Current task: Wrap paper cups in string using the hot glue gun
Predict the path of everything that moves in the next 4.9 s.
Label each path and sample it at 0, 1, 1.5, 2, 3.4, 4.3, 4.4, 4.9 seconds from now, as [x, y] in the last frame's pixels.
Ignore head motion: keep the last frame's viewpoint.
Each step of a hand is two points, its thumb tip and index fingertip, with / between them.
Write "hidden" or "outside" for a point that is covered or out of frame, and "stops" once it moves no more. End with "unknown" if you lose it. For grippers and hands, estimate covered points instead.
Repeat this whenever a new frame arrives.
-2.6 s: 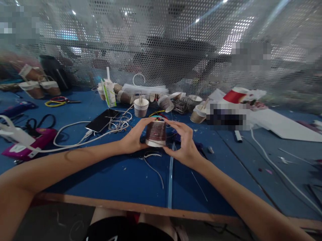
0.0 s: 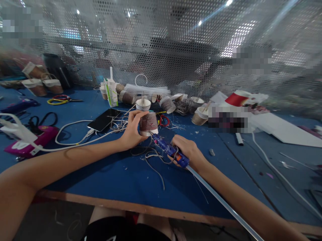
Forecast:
string-wrapped paper cup: [149, 124] [148, 122] [150, 122] [150, 119] [164, 133] [147, 134] [147, 133] [151, 126]
blue hot glue gun with long glue stick: [172, 151] [177, 145] [178, 142] [179, 135] [178, 139] stops
length of thin string: [141, 149] [142, 147] [142, 147] [142, 147] [176, 131] [170, 134] [171, 135] [172, 139]
left hand: [145, 134]/[149, 113] [145, 131]/[144, 111] [147, 132]/[144, 112] [152, 134]/[139, 110] [153, 138]/[155, 117] [155, 140]/[154, 116] [154, 140]/[155, 118] [152, 139]/[158, 113]
right hand: [169, 149]/[174, 151] [176, 148]/[184, 148] [176, 145]/[182, 143] [178, 141]/[183, 134] [179, 130]/[188, 136] [179, 132]/[191, 139] stops

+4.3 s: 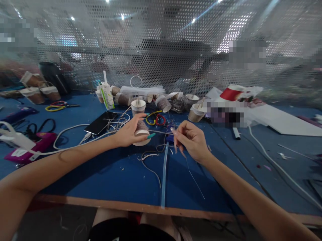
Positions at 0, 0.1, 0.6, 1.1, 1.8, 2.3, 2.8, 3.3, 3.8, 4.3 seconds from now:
string-wrapped paper cup: [141, 133] [141, 133] [144, 125] [145, 129] [143, 127] [142, 128] [141, 126] [143, 126] [142, 127] [144, 130]
length of thin string: [161, 132] [162, 133] [164, 137] [164, 135] [153, 137] [154, 137] [155, 135] [156, 142] [158, 140] hidden
left hand: [148, 139]/[147, 116] [148, 139]/[149, 118] [146, 139]/[150, 112] [147, 143]/[145, 115] [147, 140]/[144, 114] [147, 139]/[145, 116] [146, 136]/[141, 113] [146, 139]/[140, 112] [147, 138]/[143, 113] [147, 137]/[147, 117]
right hand: [169, 130]/[182, 135] [169, 131]/[182, 136] [169, 129]/[181, 134] [172, 128]/[179, 130] [157, 149]/[156, 148] [166, 137]/[165, 144] [169, 132]/[169, 144] [168, 134]/[167, 142] [175, 129]/[175, 136] [154, 148]/[153, 152]

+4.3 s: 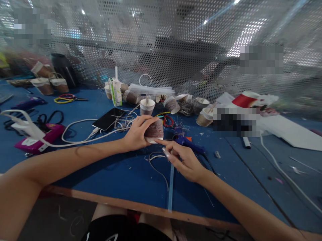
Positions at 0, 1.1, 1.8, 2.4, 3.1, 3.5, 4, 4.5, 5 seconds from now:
string-wrapped paper cup: [155, 131] [158, 130] [164, 139] [158, 128] [157, 126] [160, 132] [161, 133] [161, 132] [160, 129]
length of thin string: hidden [167, 150] [169, 149] [170, 148] [172, 143] [172, 144] stops
left hand: [157, 139]/[160, 118] [159, 146]/[156, 115] [156, 153]/[167, 123] [154, 137]/[156, 116] [155, 136]/[155, 115] [158, 140]/[161, 121] [159, 141]/[163, 122] [157, 138]/[162, 120] [156, 137]/[158, 116]
right hand: [167, 151]/[165, 155] [174, 151]/[187, 130] [170, 150]/[177, 126] [176, 159]/[176, 147] [187, 132]/[186, 137] [161, 146]/[170, 145] [167, 139]/[169, 144] [196, 126]/[196, 136] [202, 120]/[200, 127]

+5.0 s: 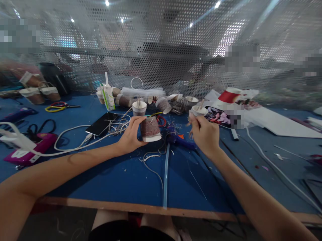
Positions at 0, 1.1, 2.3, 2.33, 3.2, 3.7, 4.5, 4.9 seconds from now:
string-wrapped paper cup: [150, 129] [150, 129] [127, 109] [127, 109] [144, 120] stops
blue hot glue gun with long glue stick: [176, 139] [176, 139] [173, 135] [173, 136] [168, 143] [162, 147] stops
length of thin string: [163, 144] [161, 144] [143, 133] [143, 134] [147, 141] [145, 145] [144, 143] [145, 142]
left hand: [148, 137]/[147, 117] [149, 138]/[146, 117] [130, 117]/[119, 108] [131, 117]/[120, 108] [144, 130]/[137, 111] [141, 130]/[139, 112] stops
right hand: [189, 117]/[188, 124] [175, 140]/[173, 138] [175, 135]/[179, 125] [175, 138]/[178, 127] [169, 143]/[165, 138] [165, 146]/[166, 148] [167, 145]/[168, 149] [167, 144]/[170, 149]

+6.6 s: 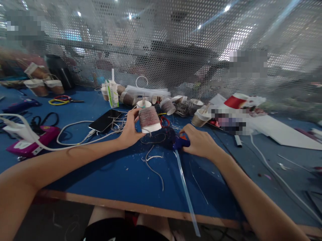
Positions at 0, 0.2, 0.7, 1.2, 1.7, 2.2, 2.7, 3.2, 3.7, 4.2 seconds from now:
string-wrapped paper cup: [149, 119] [150, 119] [154, 123] [155, 123] [155, 129] [154, 128] [154, 128] [153, 129] [155, 128] [156, 127]
length of thin string: [149, 142] [150, 143] [151, 144] [171, 133] [174, 137] [162, 147] [162, 147] [162, 147] [161, 146] [164, 146]
left hand: [151, 131]/[142, 110] [151, 133]/[141, 111] [153, 136]/[145, 112] [152, 135]/[149, 113] [152, 139]/[151, 118] [153, 139]/[152, 117] [152, 140]/[153, 118] [151, 139]/[153, 118] [152, 139]/[152, 117] [152, 140]/[151, 117]
right hand: [182, 143]/[181, 136] [178, 146]/[179, 131] [161, 157]/[165, 152] [203, 132]/[194, 137] [182, 126]/[184, 137] [183, 145]/[181, 149] [183, 137]/[183, 148] [171, 146]/[171, 155] [177, 138]/[178, 151] [194, 131]/[194, 144]

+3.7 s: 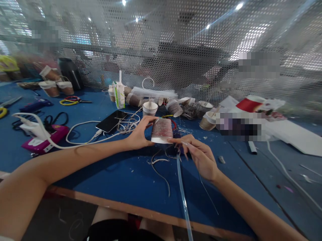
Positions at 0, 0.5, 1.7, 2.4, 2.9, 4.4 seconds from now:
string-wrapped paper cup: [162, 131] [162, 130] [164, 134] [167, 139] [163, 132] [152, 116]
length of thin string: [168, 150] [171, 150] [158, 157] [157, 157] [159, 152] [159, 141]
left hand: [158, 142]/[159, 120] [159, 143]/[157, 119] [160, 151]/[162, 120] [162, 153]/[167, 122] [160, 143]/[161, 119] [153, 129]/[142, 110]
right hand: [186, 142]/[186, 156] [205, 135]/[204, 149] [170, 156]/[187, 138] [173, 152]/[185, 143] [178, 162]/[177, 157] [189, 147]/[187, 142]

